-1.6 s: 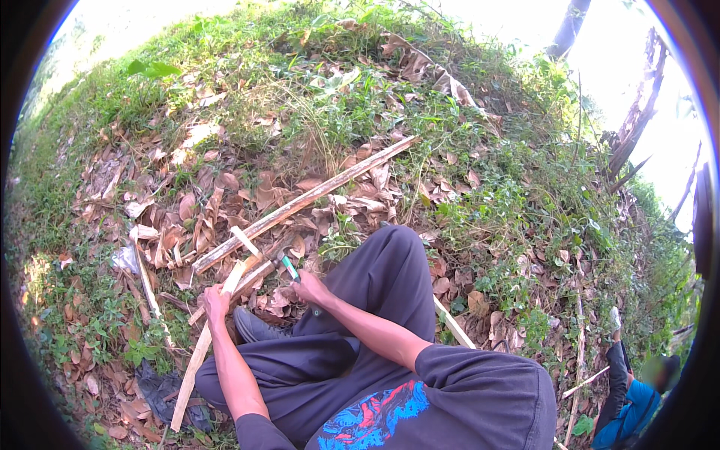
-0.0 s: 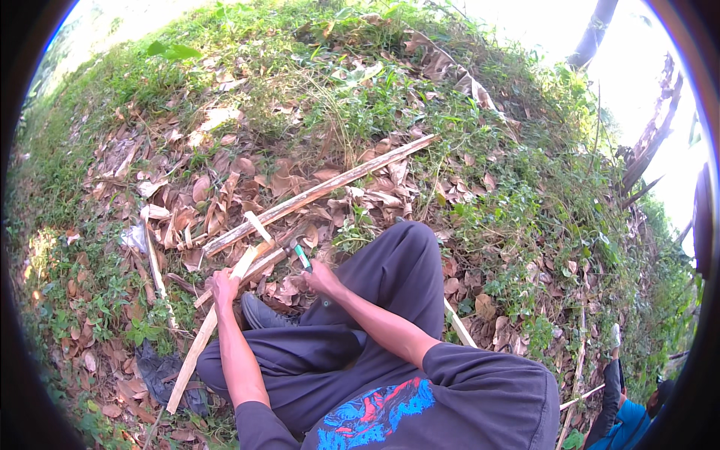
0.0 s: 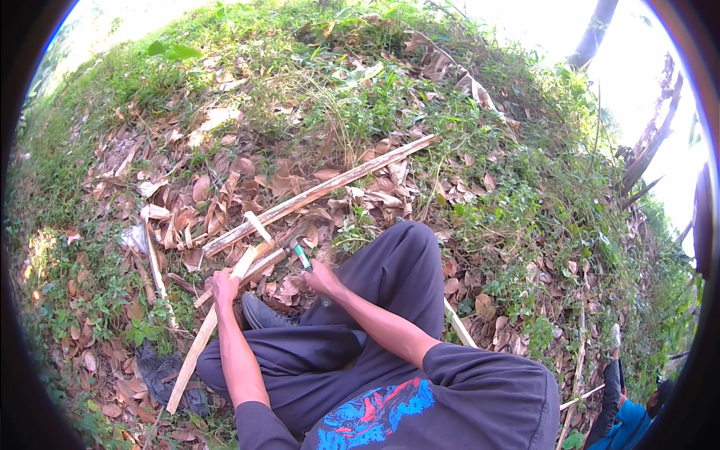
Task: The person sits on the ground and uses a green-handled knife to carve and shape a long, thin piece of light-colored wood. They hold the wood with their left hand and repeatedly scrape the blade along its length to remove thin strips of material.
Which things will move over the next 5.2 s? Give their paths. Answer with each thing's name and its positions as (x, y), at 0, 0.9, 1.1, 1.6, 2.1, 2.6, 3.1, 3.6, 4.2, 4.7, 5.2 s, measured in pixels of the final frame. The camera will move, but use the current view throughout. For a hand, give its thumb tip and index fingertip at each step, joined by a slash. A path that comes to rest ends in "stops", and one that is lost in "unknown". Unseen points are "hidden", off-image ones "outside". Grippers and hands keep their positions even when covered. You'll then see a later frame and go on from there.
left hand: (236, 278)/(230, 271) (236, 278)/(229, 271) (236, 278)/(229, 271) (237, 277)/(230, 270) (237, 278)/(230, 270) (237, 278)/(230, 271) (295, 286)/(303, 264) (242, 272)/(234, 265) (256, 275)/(248, 271) stops

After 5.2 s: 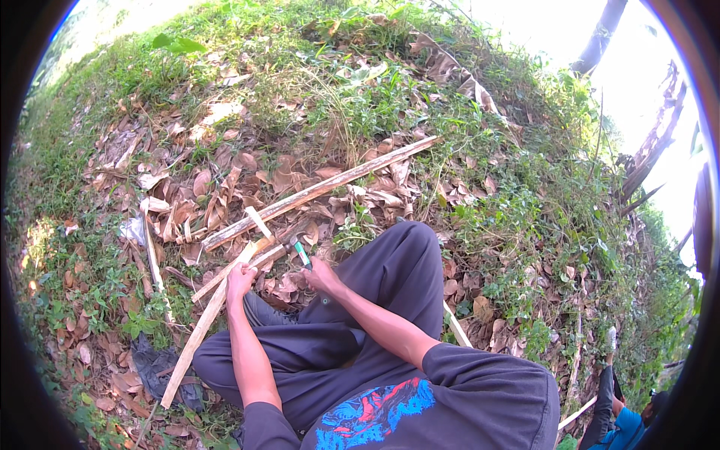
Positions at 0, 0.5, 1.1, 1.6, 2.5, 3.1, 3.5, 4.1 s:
green-handled hammer: (304, 255) (303, 256) (303, 256) (308, 254) (310, 257) (310, 258) (307, 254) (286, 263)
left hand: (255, 270)/(246, 266) (254, 270)/(246, 266) (254, 270)/(246, 267) (245, 260)/(234, 249) (251, 260)/(240, 255) (250, 259)/(237, 253) (249, 259)/(239, 254) (243, 260)/(238, 257)
right hand: (302, 268)/(306, 267) (302, 269)/(306, 266) (302, 269)/(306, 267) (309, 265)/(313, 264) (309, 267)/(316, 268) (309, 267)/(316, 269) (309, 266)/(315, 267) (286, 276)/(294, 279)

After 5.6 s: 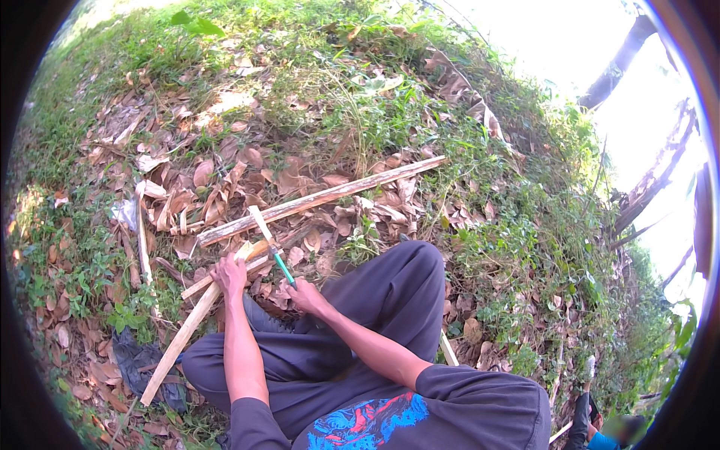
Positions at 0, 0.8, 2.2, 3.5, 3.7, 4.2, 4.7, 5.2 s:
green-handled hammer: (285, 270) (287, 272) (278, 248) (275, 249) (274, 229) (279, 238) (274, 245) (273, 260)
left hand: (239, 259)/(232, 255) (245, 265)/(234, 255) (258, 271)/(234, 254) (260, 272)/(238, 253) (259, 272)/(237, 253) (258, 270)/(238, 252) (255, 269)/(237, 250) (262, 272)/(244, 250)
right hand: (286, 285)/(293, 292) (287, 286)/(296, 294) (276, 269)/(287, 271) (271, 257)/(287, 272) (269, 242)/(283, 257) (276, 251)/(291, 264) (274, 256)/(289, 266) (276, 272)/(294, 278)

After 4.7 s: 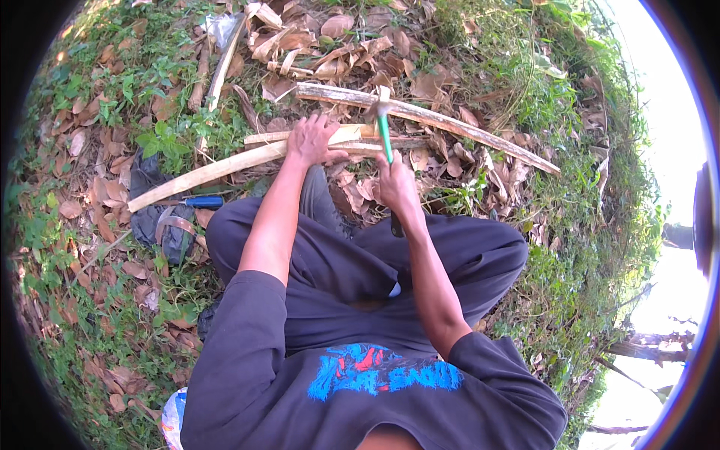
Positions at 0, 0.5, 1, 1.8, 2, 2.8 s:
green-handled hammer: (386, 141) (374, 154) (405, 176) (413, 175) (421, 178) (438, 181)
long pale wood strip: (234, 163) (234, 161) (238, 158) (257, 147) (255, 142) (239, 146)
left hand: (343, 149)/(334, 120) (348, 156)/(342, 124) (329, 137)/(323, 120) (332, 153)/(333, 123) (317, 154)/(325, 120) (324, 128)/(322, 113)
right hand: (382, 152)/(387, 170) (372, 168)/(382, 184) (397, 182)/(393, 198) (404, 182)/(397, 197) (410, 183)/(402, 198) (426, 189)/(417, 202)

